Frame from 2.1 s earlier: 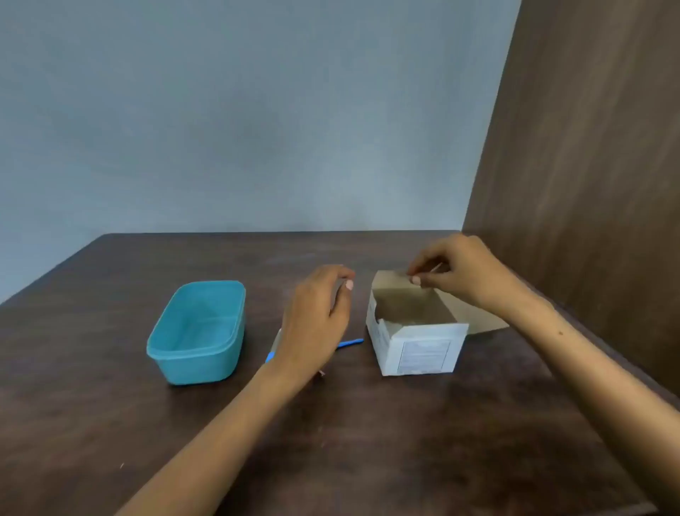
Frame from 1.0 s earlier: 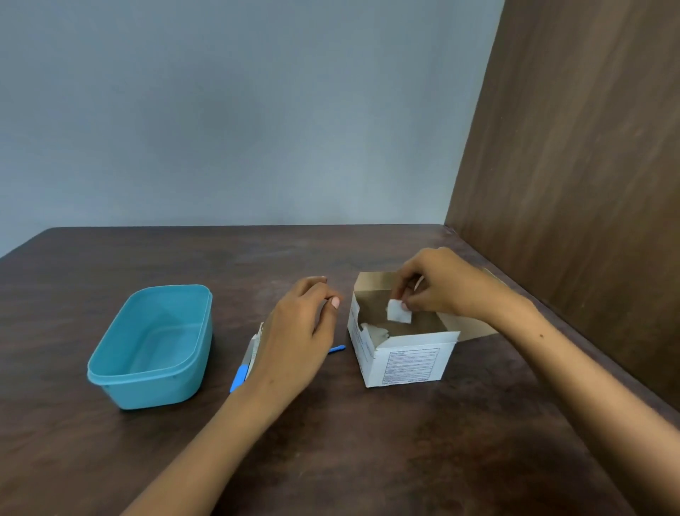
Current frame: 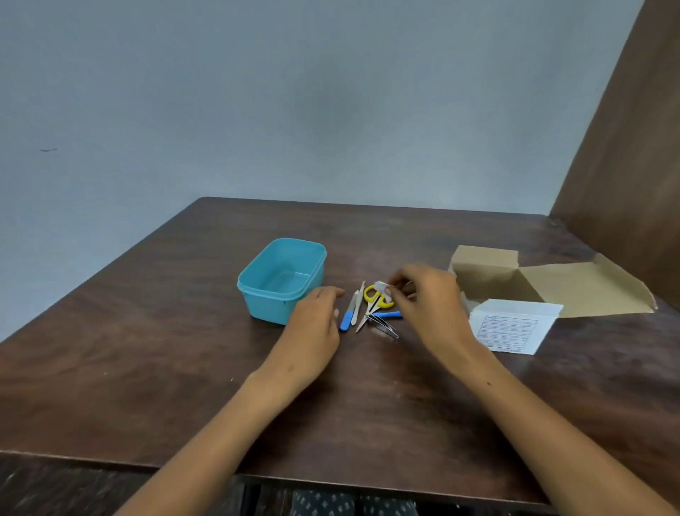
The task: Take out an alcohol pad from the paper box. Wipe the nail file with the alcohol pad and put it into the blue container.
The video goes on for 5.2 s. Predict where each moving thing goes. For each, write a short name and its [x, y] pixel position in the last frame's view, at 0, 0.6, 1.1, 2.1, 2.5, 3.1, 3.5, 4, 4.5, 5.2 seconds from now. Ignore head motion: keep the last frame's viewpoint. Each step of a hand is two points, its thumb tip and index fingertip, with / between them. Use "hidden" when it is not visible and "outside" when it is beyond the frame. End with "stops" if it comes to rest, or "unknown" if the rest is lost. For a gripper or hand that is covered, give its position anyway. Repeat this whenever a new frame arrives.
white alcohol pad: [382, 288] [388, 298] [385, 296] [402, 261] [383, 275] [373, 283] [378, 278] [385, 270] [393, 262] [384, 273]
nail file with blue handle: [351, 312] [352, 312] [351, 313] [382, 273] [387, 276] [381, 281] [376, 295] [387, 277] [387, 289] [380, 288]
left hand: [335, 304]/[344, 281] [347, 318]/[348, 312] [339, 320]/[339, 314] [369, 288]/[365, 288] [372, 296]/[376, 284] [369, 295]/[372, 286] [373, 298]/[374, 283] [386, 298]/[382, 281] [388, 297]/[386, 303] [381, 301]/[380, 305]
right hand: [388, 287]/[390, 287] [390, 294]/[393, 295] [391, 291]/[393, 293] [412, 265]/[413, 265] [391, 285]/[384, 281] [385, 294]/[372, 282] [389, 302]/[373, 287] [385, 276]/[388, 265] [391, 271]/[413, 254] [379, 280]/[412, 257]

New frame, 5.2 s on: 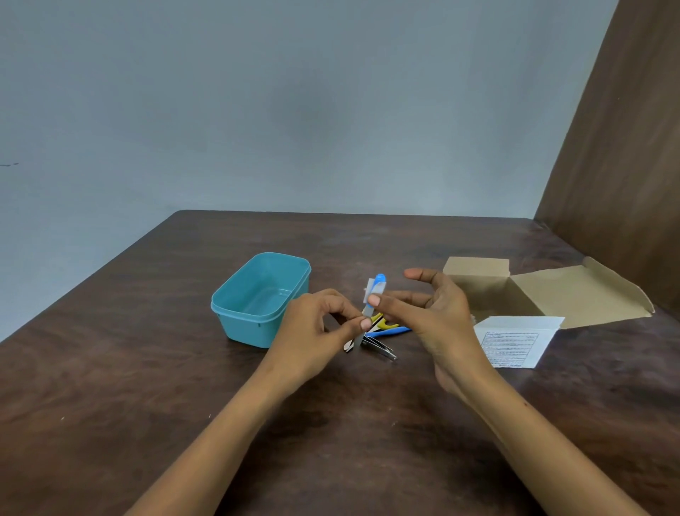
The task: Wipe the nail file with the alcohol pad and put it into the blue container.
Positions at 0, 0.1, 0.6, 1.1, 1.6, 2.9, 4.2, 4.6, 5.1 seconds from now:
white alcohol pad: [373, 289] [374, 291] [370, 296] [375, 290] [403, 268] [374, 313] [378, 332] [379, 331] [385, 335]
nail file with blue handle: [370, 305] [370, 307] [368, 306] [370, 308] [373, 312] [371, 331] [375, 324] [379, 325] [381, 326]
left hand: [371, 319]/[370, 325] [373, 320]/[369, 326] [370, 317]/[368, 322] [371, 321]/[367, 326] [375, 325]/[370, 329] [358, 291]/[361, 296] [356, 288]/[356, 292] [358, 289]/[359, 294] [360, 289]/[362, 294]
right hand: [368, 298]/[402, 271] [368, 298]/[403, 270] [363, 304]/[401, 272] [367, 296]/[405, 268] [395, 274]/[434, 250] [372, 322]/[377, 310] [368, 326]/[381, 307] [371, 328]/[378, 314] [380, 335]/[384, 325]

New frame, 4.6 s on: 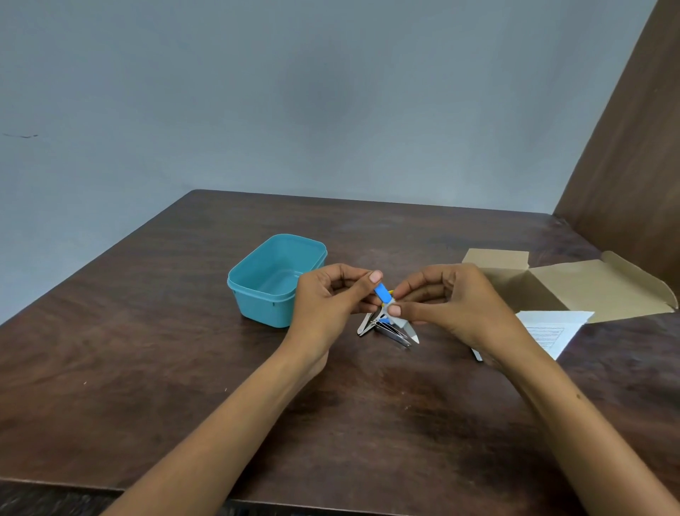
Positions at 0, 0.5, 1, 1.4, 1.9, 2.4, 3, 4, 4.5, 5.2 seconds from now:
white alcohol pad: [396, 316] [402, 320] [406, 321] [409, 302] [395, 330] [399, 328] [405, 329] [409, 324] [442, 296] [422, 284]
nail file with blue handle: [395, 311] [398, 312] [399, 311] [396, 314] [397, 325] [397, 324] [397, 324] [402, 312] [409, 302] [402, 291]
left hand: [377, 274]/[377, 279] [379, 274]/[380, 279] [378, 274]/[380, 279] [379, 279]/[377, 284] [382, 286]/[381, 289] [381, 286]/[380, 288] [381, 287]/[380, 289] [386, 283]/[388, 283] [390, 299]/[390, 290] [381, 293]/[380, 286]
right hand: [389, 313]/[396, 299] [398, 320]/[402, 311] [407, 320]/[411, 318] [413, 302]/[405, 295] [410, 326]/[397, 327] [414, 330]/[402, 329] [422, 324]/[408, 326] [421, 322]/[411, 319] [448, 298]/[444, 293] [428, 282]/[425, 285]

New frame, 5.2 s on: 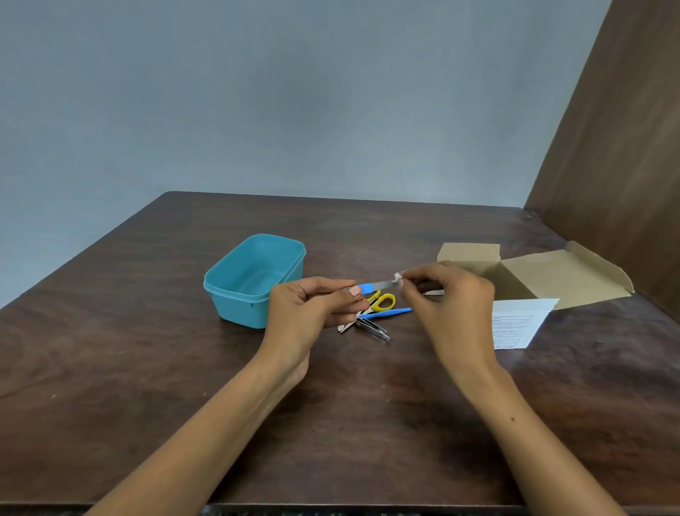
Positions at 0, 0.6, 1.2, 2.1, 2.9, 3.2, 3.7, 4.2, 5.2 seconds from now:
white alcohol pad: [398, 279] [406, 274] [385, 278] [402, 275] [375, 287] [385, 289] [389, 290] [386, 284] [347, 281]
nail file with blue handle: [379, 286] [380, 284] [379, 286] [377, 284] [374, 292] [380, 297] [382, 298] [363, 266] [267, 262]
left hand: [358, 290]/[358, 282] [359, 290]/[358, 282] [358, 290]/[360, 283] [354, 288]/[355, 283] [353, 308]/[371, 294] [362, 310]/[373, 301] [365, 309]/[374, 300] [345, 273]/[347, 260] [263, 257]/[252, 262]
right hand: [404, 277]/[401, 279] [413, 273]/[410, 277] [394, 277]/[391, 282] [410, 281]/[409, 285] [379, 280]/[375, 282] [386, 284]/[384, 289] [392, 284]/[389, 287] [389, 275]/[390, 280] [347, 278]/[350, 283]

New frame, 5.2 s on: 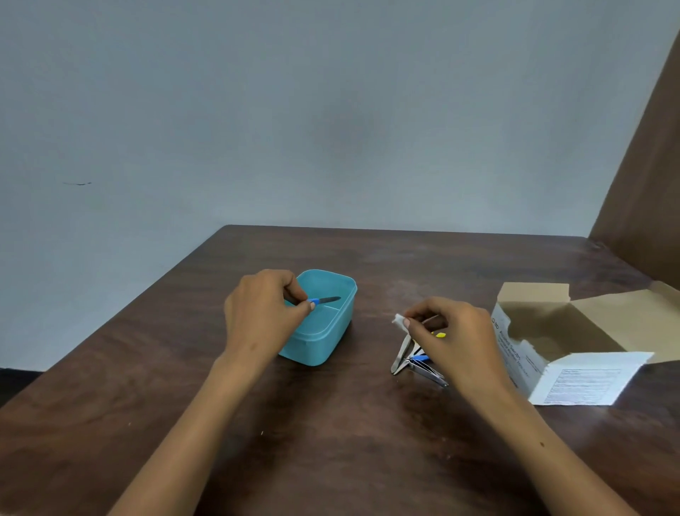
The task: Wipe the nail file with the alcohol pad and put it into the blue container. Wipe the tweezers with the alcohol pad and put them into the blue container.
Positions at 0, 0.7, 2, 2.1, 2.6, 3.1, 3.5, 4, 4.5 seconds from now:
white alcohol pad: [401, 321] [434, 314] [434, 327] [437, 324] [438, 322] [445, 319] [443, 318] [414, 329] [424, 318]
metal tweezers: [402, 352] hidden [413, 343] [414, 336] [427, 324] stops
left hand: [318, 295]/[307, 300] [412, 331]/[420, 323] [402, 338]/[392, 342] [399, 333]/[388, 340] [413, 337]/[422, 337] [421, 345]/[422, 333] [420, 344]/[421, 334] [418, 343]/[404, 330] [414, 339]/[393, 331]
right hand: [401, 317]/[404, 323] [434, 307]/[441, 313] [436, 322]/[438, 323] [438, 320]/[440, 320] [432, 328]/[439, 314] [448, 314]/[451, 319] [447, 315]/[450, 308] [424, 337]/[412, 330] [436, 327]/[423, 318]

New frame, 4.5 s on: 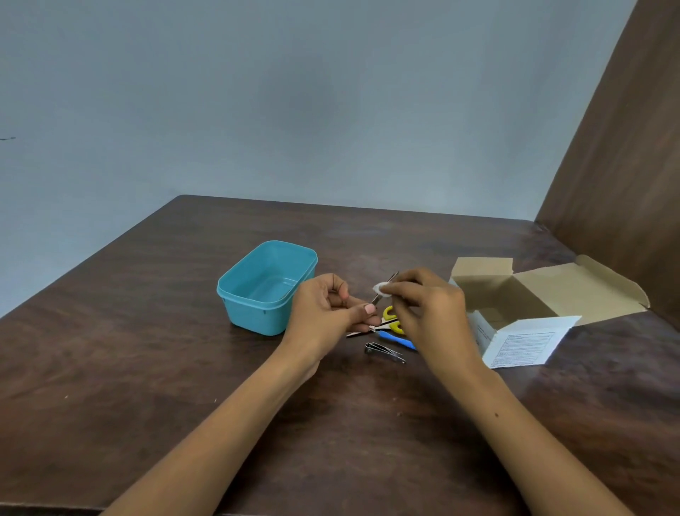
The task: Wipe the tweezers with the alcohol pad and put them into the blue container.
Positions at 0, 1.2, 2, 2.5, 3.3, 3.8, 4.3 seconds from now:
white alcohol pad: [381, 288] [387, 283] [390, 277] [391, 273] [384, 280] [401, 264] [392, 281]
metal tweezers: [384, 290] [387, 280] [386, 278] [388, 280] [388, 274] [394, 282] [384, 265]
left hand: [371, 307]/[351, 299] [371, 303]/[345, 300] [374, 307]/[347, 308] [371, 305]/[347, 306] [373, 303]/[347, 303] [386, 309]/[365, 291] [381, 296]/[364, 279]
right hand: [393, 297]/[380, 288] [385, 287]/[393, 281] [391, 281]/[414, 267] [392, 278]/[415, 264] [385, 284]/[420, 267] [402, 268]/[439, 256] [392, 284]/[428, 273]

